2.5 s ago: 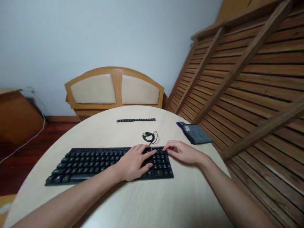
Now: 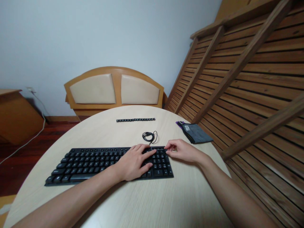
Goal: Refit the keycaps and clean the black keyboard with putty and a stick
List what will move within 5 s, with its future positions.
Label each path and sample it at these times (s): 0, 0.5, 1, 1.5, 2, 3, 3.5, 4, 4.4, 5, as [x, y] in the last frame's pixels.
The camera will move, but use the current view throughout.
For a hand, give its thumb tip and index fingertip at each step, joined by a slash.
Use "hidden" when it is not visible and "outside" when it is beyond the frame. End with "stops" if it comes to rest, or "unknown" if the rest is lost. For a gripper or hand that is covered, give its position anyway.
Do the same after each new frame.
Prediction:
black keycap: [166, 150] [166, 150] [166, 150] [166, 150] [165, 150] [166, 150] [164, 148] [168, 147] [170, 144] [170, 145]
right hand: [167, 153]/[165, 152] [167, 153]/[165, 152] [167, 154]/[166, 152] [167, 153]/[166, 152] [165, 152]/[166, 152] [167, 152]/[166, 151] [163, 150]/[163, 149] [169, 151]/[169, 148] [172, 147]/[169, 143] [167, 148]/[168, 145]

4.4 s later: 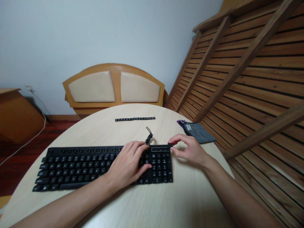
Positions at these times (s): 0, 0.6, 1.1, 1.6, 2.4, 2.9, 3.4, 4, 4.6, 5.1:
black keyboard: [106, 166] [106, 166] [106, 166] [106, 166] [109, 165] [109, 166] [109, 166] [109, 166] [142, 166] [152, 163]
black keycap: [170, 146] [169, 147] [171, 150] [169, 150] [164, 150] [164, 153] [165, 153] hidden hidden hidden
left hand: [150, 163]/[150, 148] [150, 163]/[150, 148] [150, 163]/[150, 148] [150, 163]/[149, 148] [148, 162]/[146, 147] [148, 162]/[146, 147] [148, 162]/[146, 148] [146, 157]/[146, 148] [122, 157]/[124, 144] [138, 172]/[146, 152]
right hand: [172, 149]/[169, 144] [167, 150]/[167, 146] [166, 157]/[169, 150] [169, 154]/[166, 151] [164, 152]/[163, 152] [164, 156]/[163, 156] [165, 154]/[166, 158] [149, 173]/[143, 155] [182, 163]/[172, 156] [166, 124]/[164, 124]

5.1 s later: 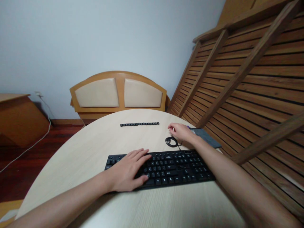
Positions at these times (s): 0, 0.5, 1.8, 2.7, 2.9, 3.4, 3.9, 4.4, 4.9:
black keyboard: [159, 168] [153, 163] stops
black keycap: [158, 124] [159, 123] [176, 146] [177, 147] [177, 148] hidden hidden hidden hidden
black keycap: [156, 124] [156, 124] [156, 124] [156, 124] [156, 124] [156, 124] [156, 124] [152, 126] [153, 132]
left hand: [145, 178]/[152, 157] [152, 186]/[160, 162] unknown
right hand: [171, 130]/[168, 130] [160, 125]/[159, 123] [176, 148]/[176, 148] [176, 150]/[177, 150] [178, 151]/[177, 151] [161, 126]/[158, 121] [159, 126]/[158, 126] [154, 127]/[151, 125] [153, 134]/[152, 133]

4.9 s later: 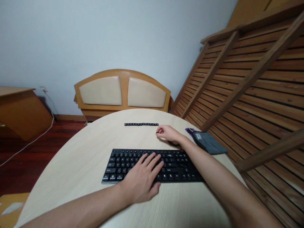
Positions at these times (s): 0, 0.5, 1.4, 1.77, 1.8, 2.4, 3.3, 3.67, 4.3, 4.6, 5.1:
black keycap: [158, 133] [159, 153] [171, 149] [179, 147] [179, 147] [180, 150] [180, 152] hidden hidden hidden hidden
black keycap: [157, 125] [157, 125] [157, 125] [157, 125] [157, 125] [157, 125] [157, 125] [157, 125] [158, 124] [161, 131] [175, 146]
left hand: [162, 185]/[165, 163] [155, 160]/[155, 152] [159, 169]/[159, 157] [160, 176]/[160, 158] stops
right hand: [157, 135]/[156, 133] [159, 150]/[156, 150] [170, 149]/[165, 145] [180, 148]/[176, 146] [180, 148]/[177, 146] [179, 150]/[176, 150] [178, 153]/[177, 153] [172, 137]/[170, 137] [159, 126]/[157, 123] [162, 132]/[161, 132] [176, 149]/[174, 148]

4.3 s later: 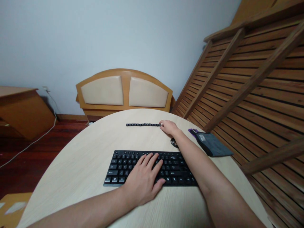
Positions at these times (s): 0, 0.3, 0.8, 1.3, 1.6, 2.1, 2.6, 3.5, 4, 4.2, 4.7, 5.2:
black keycap: [161, 125] [163, 132] [179, 148] [179, 152] [178, 153] [179, 154] hidden hidden hidden hidden hidden hidden
black keycap: [127, 125] [127, 125] [127, 125] [127, 125] [127, 125] [127, 125] [127, 125] [125, 126] [122, 144] [121, 146] stops
left hand: [165, 180]/[163, 161] [165, 180]/[163, 161] [164, 179]/[163, 161] [164, 179]/[163, 161] [164, 179]/[163, 161] [164, 179]/[163, 161] [148, 146]/[147, 142] [125, 127]/[125, 127] [123, 144]/[123, 145] [123, 147]/[123, 148] [121, 149]/[121, 150] [120, 149]/[121, 149]
right hand: [161, 127]/[159, 124] [164, 133]/[163, 132] [179, 152]/[176, 150] [179, 154]/[177, 153] [180, 154]/[178, 154] [179, 154]/[177, 155] [163, 168]/[158, 152] [167, 165]/[162, 151] [167, 168]/[162, 152] stops

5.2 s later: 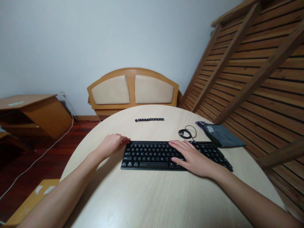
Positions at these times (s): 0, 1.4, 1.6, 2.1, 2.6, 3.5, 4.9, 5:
black keycap: [136, 120] [134, 120] [135, 119] [132, 129] [136, 141] [136, 143] stops
black keycap: [139, 120] [139, 120] [139, 120] [139, 120] [139, 120] [139, 120] [136, 126] [137, 128]
left hand: [128, 142]/[129, 142] [135, 124]/[134, 120] [136, 122]/[136, 118] [132, 129]/[131, 129] [137, 142]/[138, 144] [136, 144]/[136, 145] [137, 126]/[136, 126] [137, 128]/[136, 129]

